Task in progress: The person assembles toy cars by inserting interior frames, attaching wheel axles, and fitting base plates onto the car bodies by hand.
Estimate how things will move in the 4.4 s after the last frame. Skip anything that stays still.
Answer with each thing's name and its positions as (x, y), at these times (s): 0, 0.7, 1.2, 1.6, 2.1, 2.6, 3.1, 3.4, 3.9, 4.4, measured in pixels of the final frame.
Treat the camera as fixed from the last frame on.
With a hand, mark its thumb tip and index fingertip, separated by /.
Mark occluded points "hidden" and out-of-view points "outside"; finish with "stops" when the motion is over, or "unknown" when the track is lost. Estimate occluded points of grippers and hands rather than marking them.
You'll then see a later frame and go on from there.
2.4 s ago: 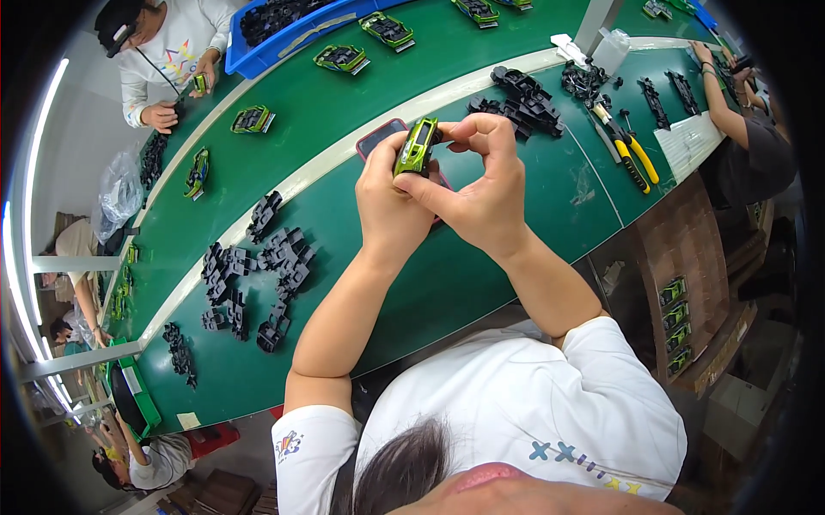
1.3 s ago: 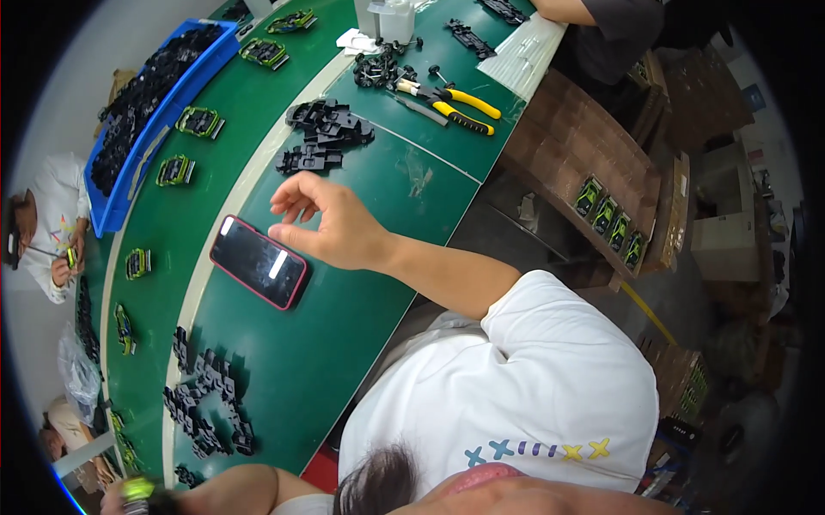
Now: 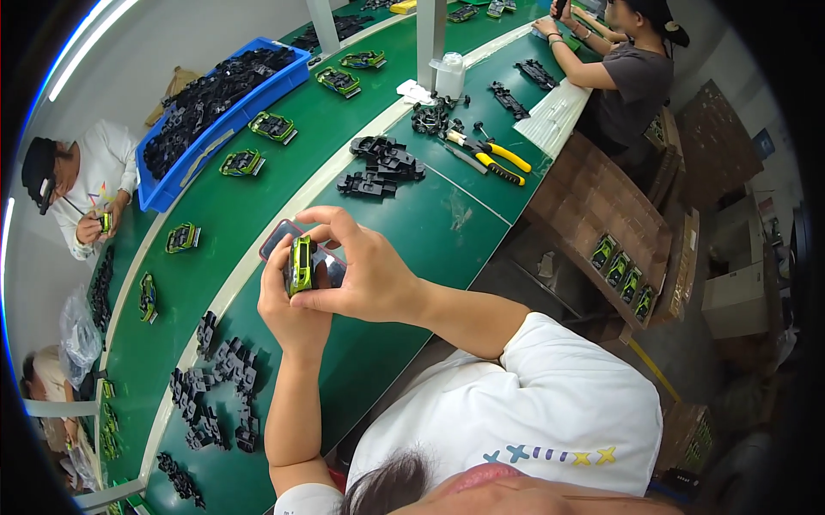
green toy car: (302, 265) (295, 262) (301, 262) (302, 260) (300, 259) (292, 258) (299, 257) (303, 260) (282, 258) (276, 257)
left hand: (317, 266)/(292, 244) (300, 261)/(279, 241) (322, 269)/(300, 244) (323, 271)/(302, 244) (306, 265)/(286, 243) (302, 263)/(282, 239) (310, 266)/(291, 240) (298, 268)/(287, 242) (305, 265)/(267, 227) (283, 258)/(241, 227)
right hand: (298, 304)/(303, 218) (290, 302)/(311, 231) (298, 300)/(317, 232) (302, 296)/(319, 231) (296, 298)/(315, 221) (294, 293)/(306, 215) (300, 291)/(307, 218) (305, 293)/(309, 221) (283, 297)/(301, 223) (271, 293)/(297, 223)

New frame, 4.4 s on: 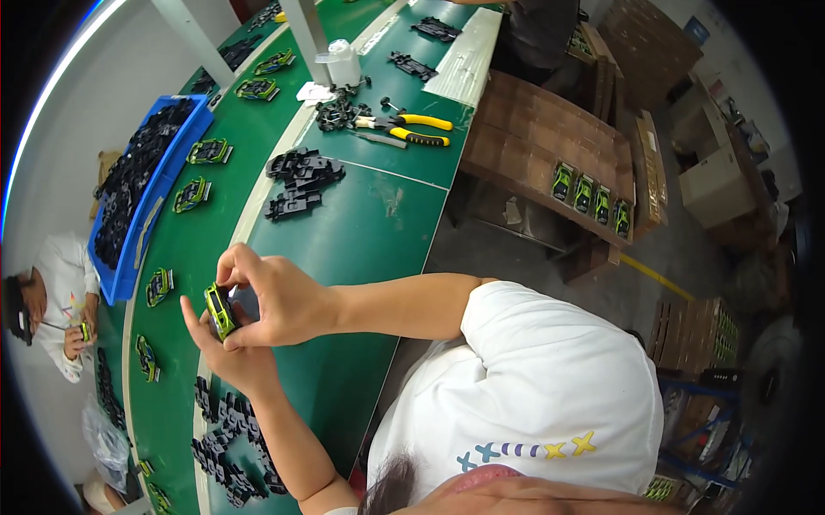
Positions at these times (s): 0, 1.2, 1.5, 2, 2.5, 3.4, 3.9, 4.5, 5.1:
green toy car: (223, 312) (252, 324) (257, 324) (260, 322) (278, 306) (299, 303) (315, 281) stops
left hand: (234, 309)/(186, 295) (263, 313)/(260, 297) (267, 316)/(263, 284) (271, 320)/(258, 267) (284, 325)/(270, 268) (291, 315)/(303, 271) (303, 296)/(290, 264) (311, 298)/(292, 275) (302, 296)/(289, 273)
right hand: (229, 348)/(225, 275) (287, 273)/(242, 251) (292, 253)/(244, 250) (299, 230)/(293, 256) (309, 236)/(310, 252) (325, 255)/(318, 250) (318, 283)/(307, 263) (323, 292)/(308, 268) (315, 290)/(305, 266)

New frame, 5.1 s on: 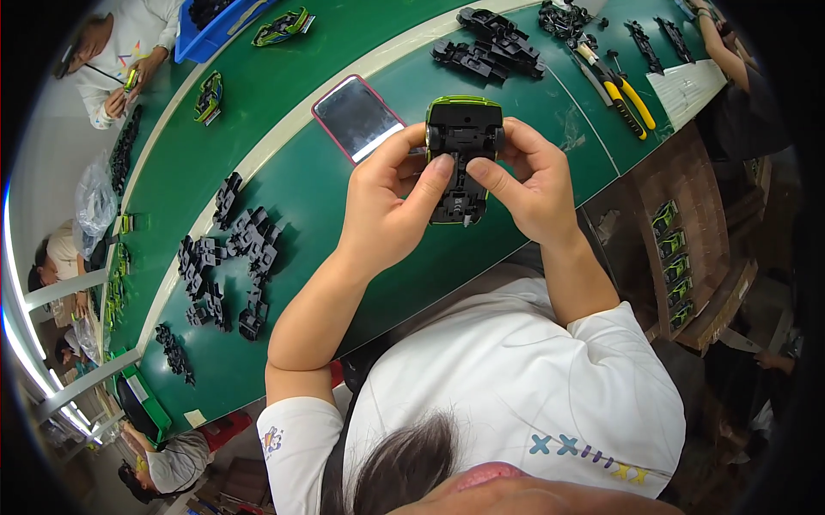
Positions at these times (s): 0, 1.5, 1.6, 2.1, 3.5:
green toy car: (462, 157) (472, 170) (472, 174) (458, 170) (450, 153)
left hand: (446, 162)/(444, 127) (456, 169)/(464, 133) (457, 173)/(465, 133) (441, 169)/(442, 134) (439, 164)/(433, 119)

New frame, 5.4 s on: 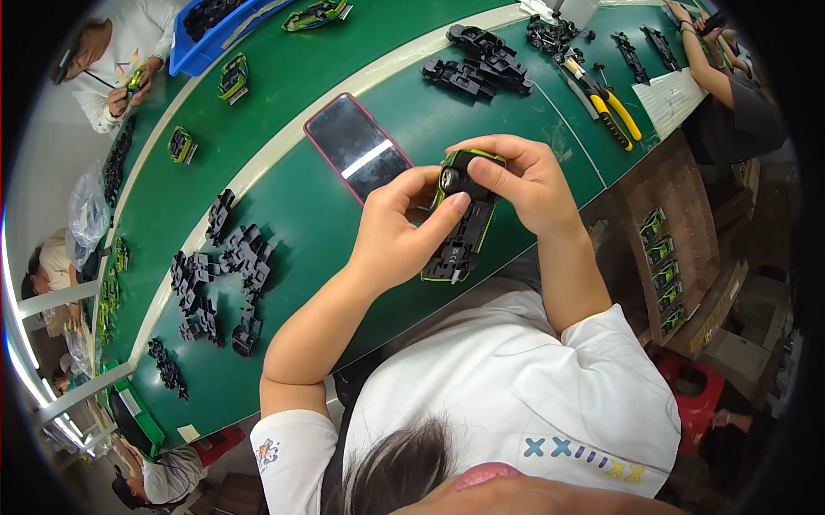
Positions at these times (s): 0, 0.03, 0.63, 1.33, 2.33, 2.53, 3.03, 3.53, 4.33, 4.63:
green toy car: (462, 215) (462, 214) (456, 189) (459, 190) (454, 219) (452, 219) (459, 207) (456, 201) (451, 193) (449, 191)
left hand: (463, 202)/(453, 176) (465, 202)/(454, 177) (472, 210)/(456, 180) (471, 211)/(451, 188) (443, 182)/(472, 202) (434, 180)/(475, 200) (434, 189)/(469, 181) (427, 185)/(459, 167) (422, 184)/(451, 158) (446, 192)/(449, 159)
right hand: (469, 163)/(449, 151) (469, 164)/(449, 155) (478, 171)/(461, 150) (471, 166)/(458, 151) (488, 141)/(459, 173) (487, 143)/(461, 175) (538, 148)/(509, 129) (570, 158)/(509, 137) (548, 197)/(511, 180) (485, 226)/(478, 194)

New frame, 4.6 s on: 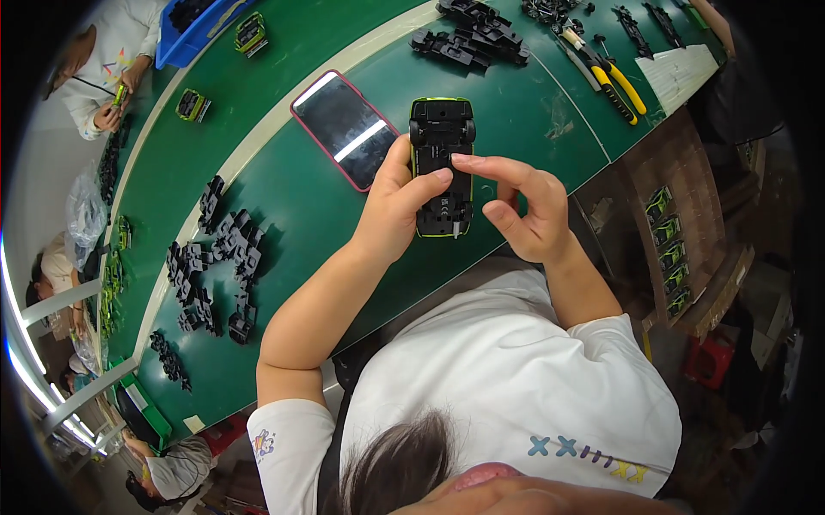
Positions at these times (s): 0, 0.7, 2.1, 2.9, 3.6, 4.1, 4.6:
green toy car: (442, 166) (424, 180) (689, 63) (700, 72) hidden hidden hidden
pile of black base plates: (469, 36) (469, 36) (469, 36) (469, 36) (453, 27) (491, 6) (485, 21)
left hand: (438, 167)/(442, 132) (434, 157)/(439, 148) (474, 212)/(478, 197) (484, 212)/(488, 199) (481, 212)/(485, 197) (488, 215)/(495, 198) (486, 216)/(491, 201)
right hand: (480, 202)/(472, 168) (507, 207)/(497, 178) (674, 57)/(692, 75) (677, 65)/(696, 94) (432, 56)/(446, 7) (456, 21)/outside (562, 437)/(550, 359)

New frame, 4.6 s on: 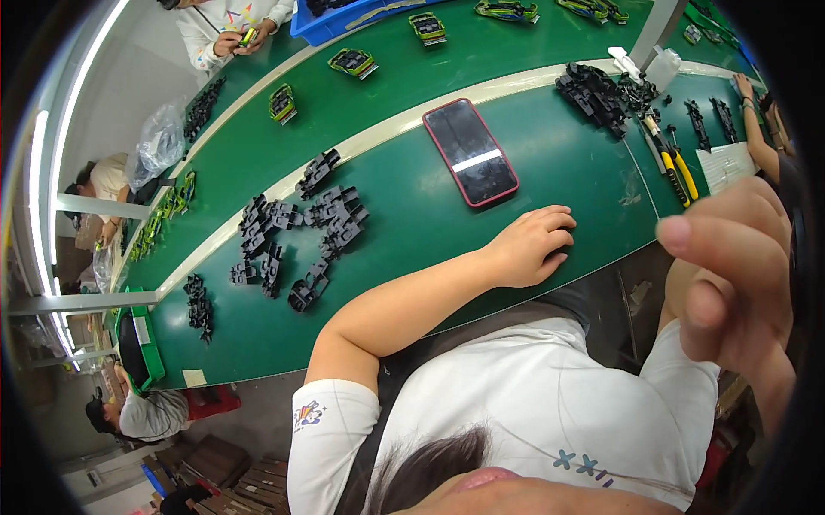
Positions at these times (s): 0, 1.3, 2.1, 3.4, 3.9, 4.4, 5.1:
black interior frame: (309, 286) (309, 286) (309, 286) (243, 336) (248, 323) (348, 171) (422, 197)
small black dashboard piece: hidden hidden hidden hidden hidden (437, 150) (449, 178)
left hand: (558, 258)/(565, 247) (508, 283)/(507, 271) (330, 306)/(292, 286) (253, 349)/(252, 339) (245, 333)/(238, 319) (313, 174)/(334, 152) (419, 212)/(409, 180)
right hand: (670, 314)/(669, 237) (481, 168)/(476, 154) (370, 239)/(333, 170) (212, 286)/(210, 284) (286, 228)/(280, 233) (437, 153)/(430, 142) (448, 186)/(444, 178)

